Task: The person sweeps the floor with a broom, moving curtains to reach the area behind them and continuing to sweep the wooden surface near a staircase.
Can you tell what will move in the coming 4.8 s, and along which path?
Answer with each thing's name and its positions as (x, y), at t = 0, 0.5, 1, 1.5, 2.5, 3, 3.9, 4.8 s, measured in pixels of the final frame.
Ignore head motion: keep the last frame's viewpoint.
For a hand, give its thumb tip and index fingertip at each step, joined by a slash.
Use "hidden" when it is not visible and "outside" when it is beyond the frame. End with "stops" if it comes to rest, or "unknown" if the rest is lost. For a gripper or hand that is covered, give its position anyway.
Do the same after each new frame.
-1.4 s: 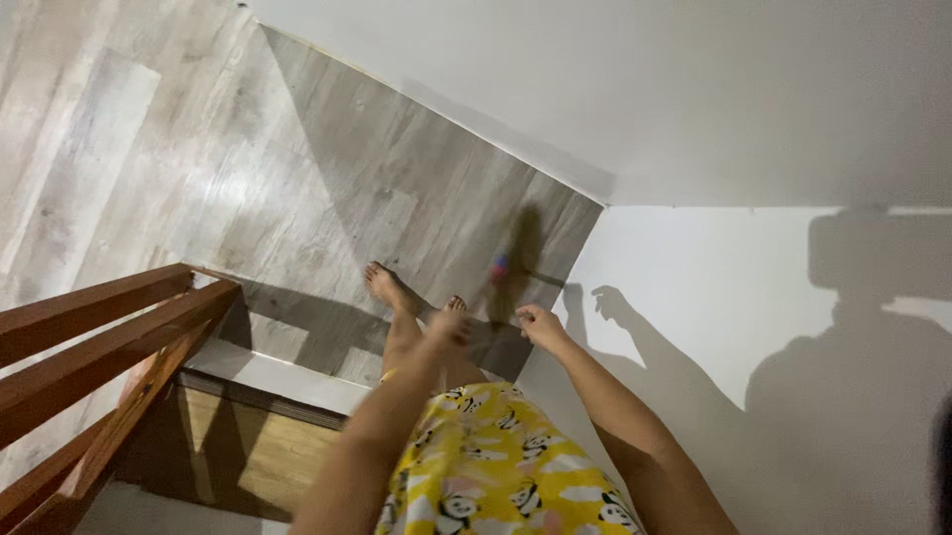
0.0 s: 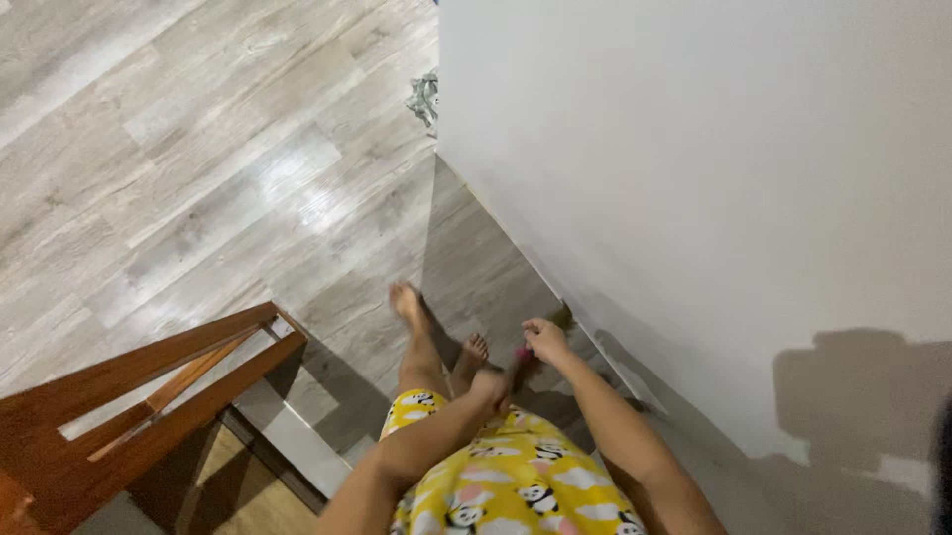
straw broom with wooden handle: (524, 358) (366, 197) (241, 75) (127, 250) outside outside outside outside
left hand: (499, 370)/(494, 376) (336, 243)/(338, 249) (252, 208)/(260, 209) (201, 289)/(209, 290) (180, 19)/(178, 20) (244, 14)/(229, 15) outside outside
right hand: (519, 328)/(516, 322) (443, 262)/(440, 257) (372, 202)/(372, 201) (311, 153)/(311, 154) (309, 27)/(310, 31) outside outside outside

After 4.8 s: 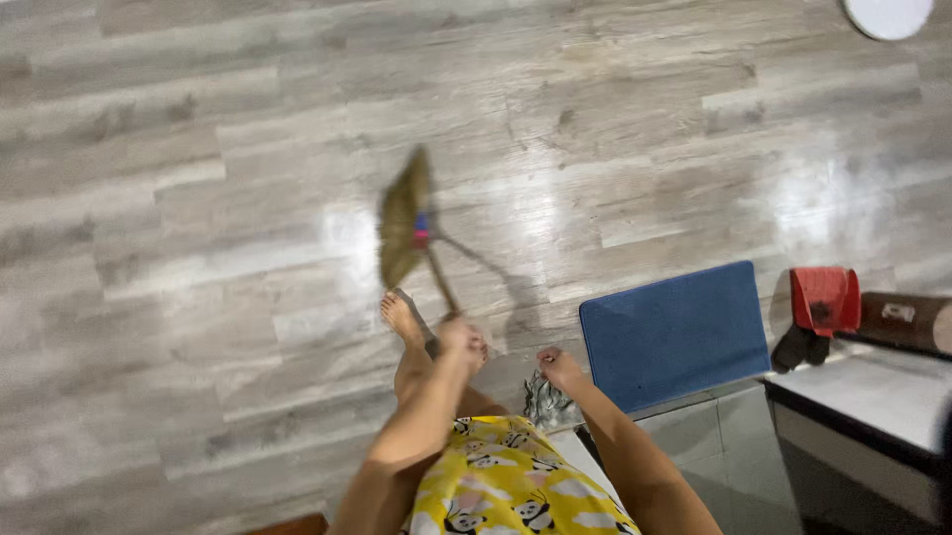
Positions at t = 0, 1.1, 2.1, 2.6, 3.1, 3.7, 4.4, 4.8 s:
straw broom with wooden handle: (422, 241) (208, 314) (427, 114) (369, 70) (29, 159) (209, 26) outside outside
left hand: (464, 314)/(469, 314) (237, 417)/(248, 423) (439, 192)/(445, 197) (304, 181)/(317, 195) outside/(5, 257) (247, 98)/(255, 109) outside/(88, 14) outside/(275, 13)
right hand: (536, 358)/(533, 351) (397, 254)/(395, 251) (451, 193)/(451, 193) (426, 168)/(426, 167) (270, 121)/(274, 123) (287, 118)/(293, 121) (333, 62)/(336, 66) (330, 23)/(333, 27)

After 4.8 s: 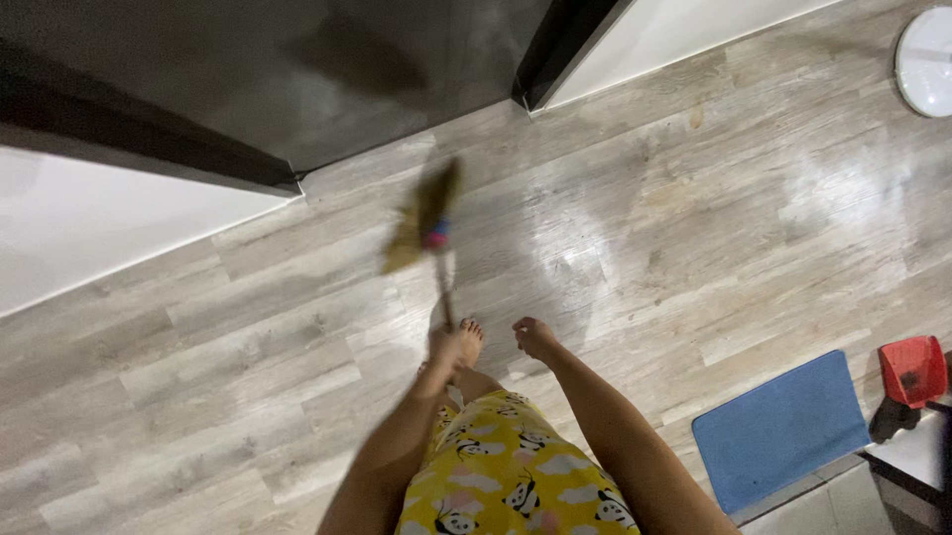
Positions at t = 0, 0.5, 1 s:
straw broom with wooden handle: (437, 244) (390, 228) (455, 160)
left hand: (455, 316)/(461, 327) (349, 360)/(355, 352) (446, 199)/(445, 205)
right hand: (512, 330)/(508, 324) (517, 306)/(513, 300) (506, 260)/(503, 254)

